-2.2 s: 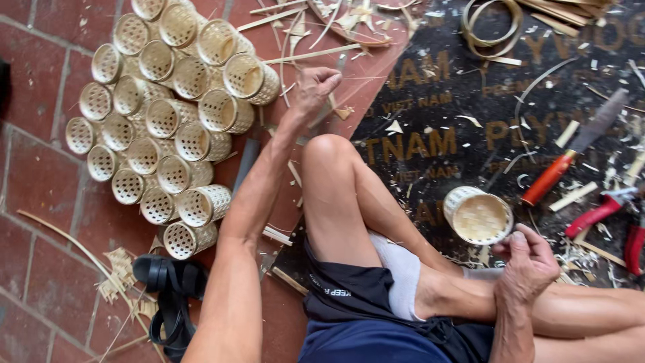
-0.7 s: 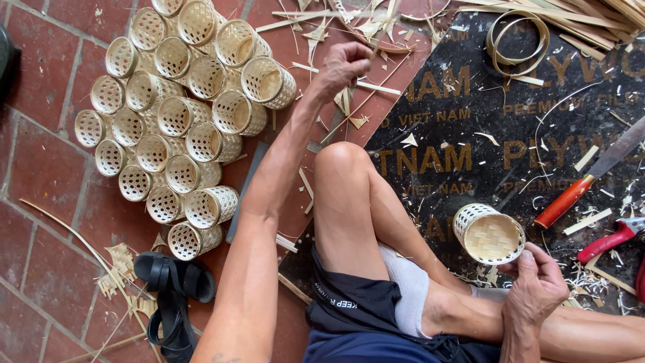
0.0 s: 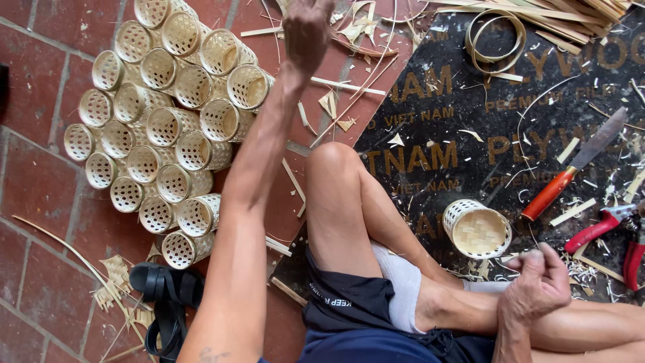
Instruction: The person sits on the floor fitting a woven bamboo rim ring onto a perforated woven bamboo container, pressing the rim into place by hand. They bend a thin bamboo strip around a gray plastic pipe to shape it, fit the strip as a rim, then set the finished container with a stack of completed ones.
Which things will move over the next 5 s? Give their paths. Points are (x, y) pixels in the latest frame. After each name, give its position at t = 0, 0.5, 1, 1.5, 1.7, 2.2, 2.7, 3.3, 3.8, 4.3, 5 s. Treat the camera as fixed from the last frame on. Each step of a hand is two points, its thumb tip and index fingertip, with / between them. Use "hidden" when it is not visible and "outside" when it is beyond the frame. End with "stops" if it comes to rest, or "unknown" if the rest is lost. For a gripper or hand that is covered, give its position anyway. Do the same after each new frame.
gray plastic pipe: (244, 178) (244, 178) (242, 170) (358, 213) (434, 221) (462, 267) (443, 313) outside (471, 263) (470, 317) (508, 329)
thin bamboo strip: hidden (485, 222) (481, 227) (494, 249) (554, 307) outside outside outside (470, 353) outside (485, 345)
left hand: outside (306, 210)/(303, 202) (249, 185)/(231, 172) (360, 247)/(355, 207) (416, 281)/(426, 240) (439, 281)/(458, 292) (422, 320)/(449, 341) outside (466, 289)/(473, 254) (444, 340)/(468, 333) (467, 348)/(491, 318)
right hand: (539, 249)/(539, 243) (546, 232)/(532, 229) (560, 241)/(547, 244) (583, 276)/(567, 277) outside/(628, 331) outside outside (404, 319)/(397, 282) outside outside (589, 357)/(568, 345)

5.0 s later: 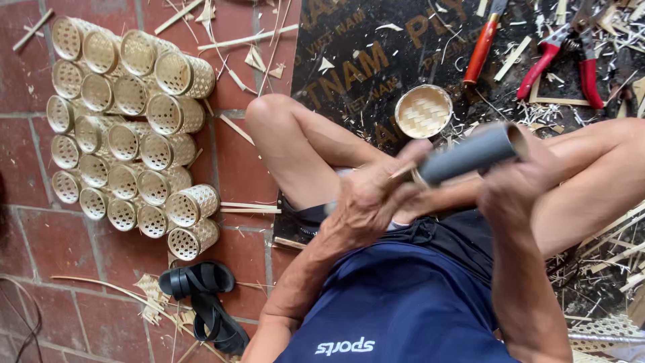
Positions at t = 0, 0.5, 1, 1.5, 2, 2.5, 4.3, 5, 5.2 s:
gray plastic pipe: (448, 163) (435, 168) (456, 239) (410, 178) (322, 200) (259, 226) (220, 189) stops
thin bamboo strip: (415, 175) (422, 174) (428, 238) (396, 184) (442, 156) (423, 163) (349, 161) (417, 193) (421, 159)
left hand: (414, 193)/(420, 155) (420, 189)/(410, 141) (419, 233)/(433, 248) (407, 212)/(395, 173) (316, 231)/(313, 207) (287, 172)/(288, 168) (330, 203)/(345, 206) (397, 225)/(413, 214) (402, 201)/(416, 186)
right hand: (482, 129)/(472, 134) (442, 193)/(451, 181) (440, 255)/(451, 215) (400, 177)/(404, 140) (452, 131)/(443, 111) (427, 131)/(421, 126) (484, 84)/(477, 62) (432, 228)/(427, 217) (445, 198)/(435, 186)

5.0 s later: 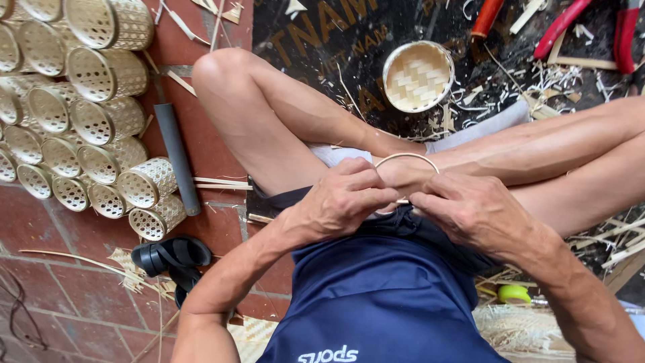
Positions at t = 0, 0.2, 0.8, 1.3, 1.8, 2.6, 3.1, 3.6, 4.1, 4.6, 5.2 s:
thin bamboo strip: (406, 171) (414, 127) (434, 74) (515, 82) (499, 85) (413, 76) (410, 79) (408, 84) (407, 85) (412, 80) (418, 92)
perforated woven bamboo container: (418, 77) (418, 77) (418, 77) (423, 86) (401, 55) (409, 67) (409, 68) (408, 71) (406, 69) (409, 66) (414, 73)
left hand: (381, 208)/(400, 198) (389, 178)/(406, 162) (384, 117)/(393, 105) (396, 107)/(399, 96) (393, 99)/(401, 88) (387, 128)/(400, 106) (394, 121)/(405, 102) (394, 121)/(398, 108) (390, 128)/(399, 112) (391, 125)/(399, 111) (391, 133)/(401, 117)
right hand: (422, 212)/(416, 200) (439, 174)/(428, 160) (443, 117)/(443, 112) (490, 125)/(501, 119) (480, 125)/(494, 119) (438, 114)/(428, 105) (436, 119)/(424, 106) (434, 118)/(422, 108) (420, 116)/(415, 106) (419, 117)/(410, 104) (434, 130)/(434, 126)

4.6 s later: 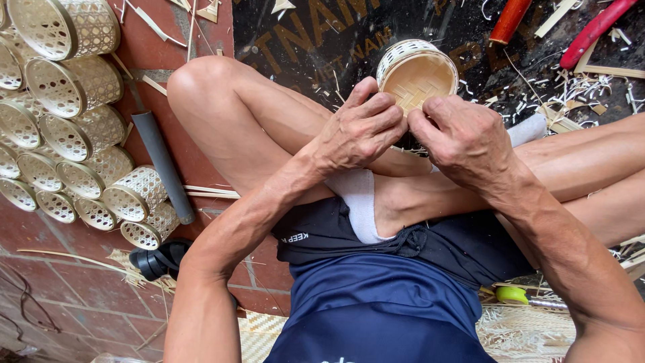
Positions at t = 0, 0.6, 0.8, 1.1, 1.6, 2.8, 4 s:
thin bamboo strip: (419, 85) (425, 99) (426, 98) (429, 98) (429, 103) (422, 116) (422, 111)
perforated woven bamboo container: (417, 79) (424, 91) (424, 89) (426, 89) (425, 92) (420, 97) (421, 96)
left hand: (394, 135)/(403, 120) (394, 145)/(406, 129) (393, 148)/(405, 128) (393, 144)/(407, 127) (394, 146)/(406, 128) (388, 161)/(393, 147) (408, 155)/(418, 131)
right hand: (425, 128)/(416, 114) (441, 141)/(442, 138) (441, 144)/(438, 135) (446, 136)/(437, 128) (443, 132)/(437, 130) (439, 135)/(444, 140) (445, 144)/(436, 133)

